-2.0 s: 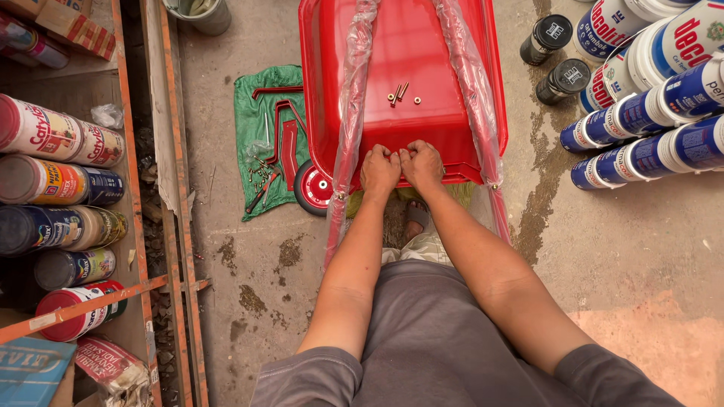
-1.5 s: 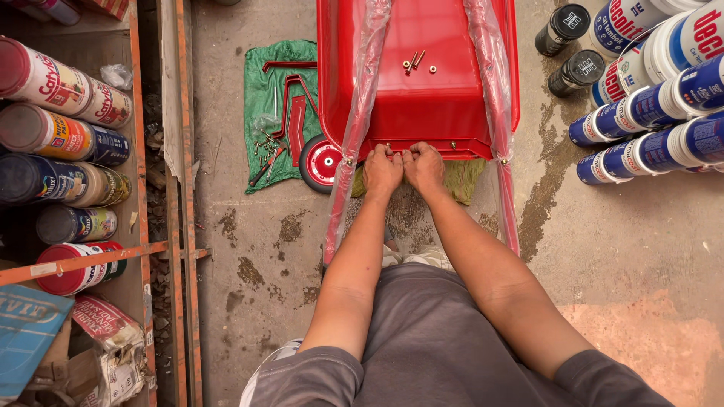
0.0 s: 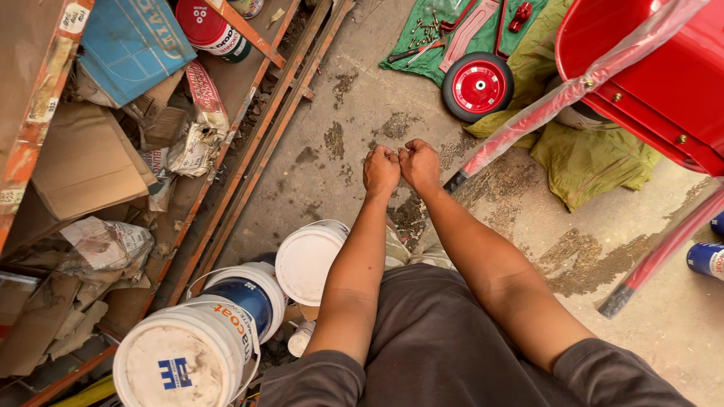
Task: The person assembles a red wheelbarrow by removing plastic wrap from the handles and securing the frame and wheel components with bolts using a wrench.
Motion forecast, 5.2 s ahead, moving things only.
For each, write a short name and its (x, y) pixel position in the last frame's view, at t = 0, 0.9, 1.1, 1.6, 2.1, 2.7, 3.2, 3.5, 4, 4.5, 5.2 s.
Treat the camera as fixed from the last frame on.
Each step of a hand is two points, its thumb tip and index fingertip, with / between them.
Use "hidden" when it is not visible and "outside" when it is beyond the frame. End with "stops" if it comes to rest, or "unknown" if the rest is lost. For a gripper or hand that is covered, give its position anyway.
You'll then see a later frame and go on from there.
left hand: (394, 159)/(393, 162) (403, 25)/(397, 26) outside outside outside (431, 1)/outside (438, 15)/(439, 15) (440, 26)/(443, 25) (434, 27)/(436, 25) (433, 22)/(433, 21) (418, 1)/outside
right hand: (400, 154)/(405, 152) (412, 25)/(415, 26) (419, 1)/(424, 1) outside (445, 13)/(449, 16) (440, 8)/(443, 13) (446, 24)/(448, 29) (448, 35)/(450, 38) (443, 32)/(445, 34) (444, 23)/(444, 27) outside/(436, 9)

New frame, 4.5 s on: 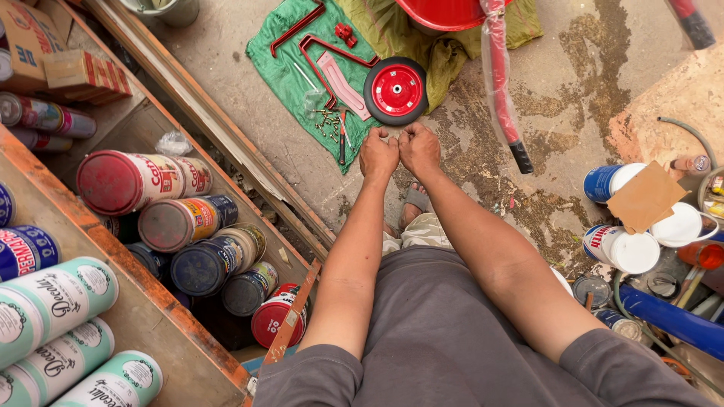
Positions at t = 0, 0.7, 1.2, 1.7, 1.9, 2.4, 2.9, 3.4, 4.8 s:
silver ring wrench: (347, 136) (347, 136) hidden hidden hidden (353, 140) (356, 134) (371, 136) (459, 88)
left hand: (393, 144)/(388, 142) (362, 150)/(353, 145) (332, 105)/(323, 105) (331, 129)/(326, 130) (341, 122)/(337, 121) (351, 132)/(350, 134) (349, 129)/(350, 131) (360, 136)/(362, 137) (456, 89)/(460, 90)
right hand: (404, 137)/(404, 137) (369, 134)/(374, 135) (334, 91)/(338, 91) (337, 126)/(342, 128) (344, 116)/(347, 118) (352, 128)/(353, 130) (351, 130)/(351, 136) (359, 136)/(363, 139) (460, 94)/(465, 83)

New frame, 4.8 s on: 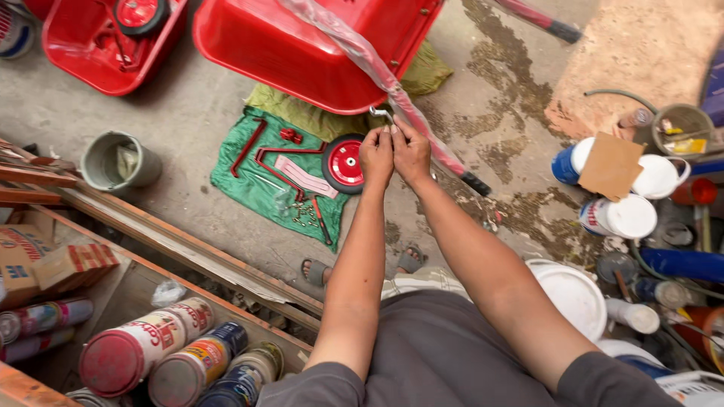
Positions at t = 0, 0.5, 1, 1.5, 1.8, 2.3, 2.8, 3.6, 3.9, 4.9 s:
silver ring wrench: (390, 122) (376, 92) (380, 63) (364, 70) (365, 62) (373, 67) (374, 46) (372, 45) (361, 35) (367, 61)
left hand: (389, 125)/(392, 124) (374, 102)/(373, 101) (379, 73)/(380, 71) (362, 78)/(362, 74) (361, 71)/(361, 70) (355, 68)/(342, 74) (350, 57)/(331, 70) (354, 52)/(327, 71) (351, 50)/(327, 71) (358, 57)/(332, 73)
right hand: (394, 128)/(395, 115) (381, 101)/(382, 89) (387, 72)/(383, 61) (372, 74)/(367, 69) (366, 61)/(364, 59) (363, 69)/(359, 69) (358, 64)/(357, 64) (359, 65)/(359, 65) (354, 61)/(359, 61) (359, 72)/(356, 71)

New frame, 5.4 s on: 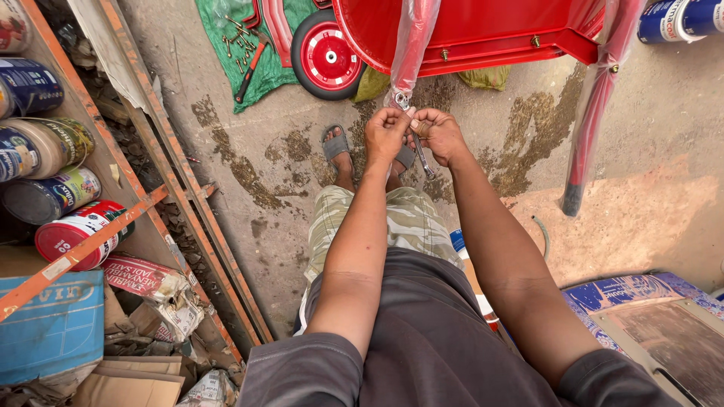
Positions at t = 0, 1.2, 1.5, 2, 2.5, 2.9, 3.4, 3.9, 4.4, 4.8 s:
silver ring wrench: (417, 141) (429, 88) (422, 93) (420, 95) (413, 114) (408, 131) (411, 139) (429, 130) (418, 125) (413, 125)
left hand: (420, 112)/(412, 118) (420, 114)/(415, 105) (421, 120)/(416, 105) (400, 93)/(408, 102) (403, 91)/(404, 84) (402, 98)/(403, 95) (401, 108)/(399, 101) (405, 105)/(403, 98) (397, 100)/(396, 94) (396, 99)/(393, 94)
right hand: (407, 125)/(409, 124) (419, 102)/(424, 100) (422, 105)/(443, 78) (414, 109)/(409, 99) (406, 112)/(401, 108) (404, 106)/(400, 110) (410, 111)/(402, 117) stops

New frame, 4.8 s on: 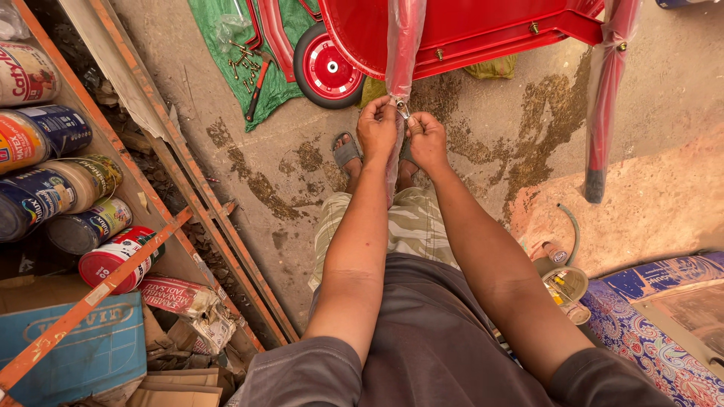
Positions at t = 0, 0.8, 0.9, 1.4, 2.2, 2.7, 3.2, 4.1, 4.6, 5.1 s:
silver ring wrench: (415, 127) (410, 125) (413, 123) (416, 120) (444, 116) (430, 136) (453, 95) (438, 123) (451, 101) (415, 127)
left hand: (394, 103)/(391, 99) (398, 106)/(392, 97) (399, 107)/(392, 97) (407, 112)/(396, 97) (410, 117)/(397, 100) (408, 121)/(395, 102) (409, 119)/(397, 100) (405, 119)/(395, 100) (402, 121)/(394, 102) (399, 111)/(394, 99)
right hand: (410, 115)/(405, 121) (408, 112)/(402, 116) (411, 112)/(404, 120) (413, 111)/(405, 117) (410, 105)/(408, 110) (410, 111)/(404, 112) (411, 104)/(411, 106) (412, 108)/(406, 113) (410, 104)/(409, 107) (411, 112)/(402, 117)

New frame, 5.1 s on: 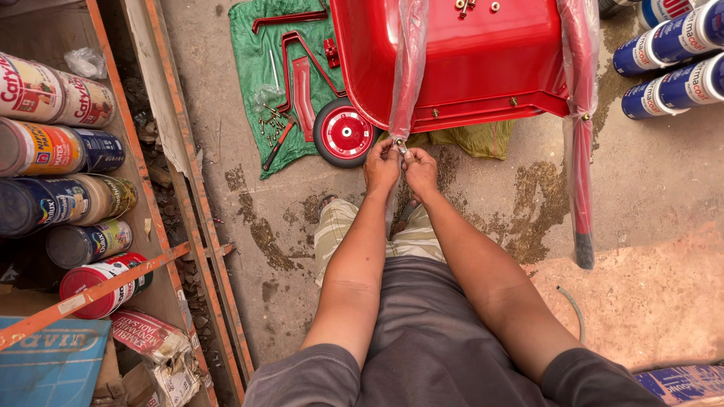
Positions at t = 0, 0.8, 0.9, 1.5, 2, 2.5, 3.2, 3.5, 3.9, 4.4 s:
silver ring wrench: (412, 166) (448, 146) (446, 144) (409, 174) (448, 143) (410, 165) (450, 134) (445, 144) (409, 167) (453, 138)
left hand: (399, 150)/(395, 141) (400, 139)/(395, 134) (395, 137)/(395, 133) (390, 131)/(393, 129) (400, 133)/(394, 131) (398, 127)/(395, 132) (399, 130)/(396, 133) (398, 130)/(394, 134) (399, 131)/(394, 135) (407, 125)/(402, 133)

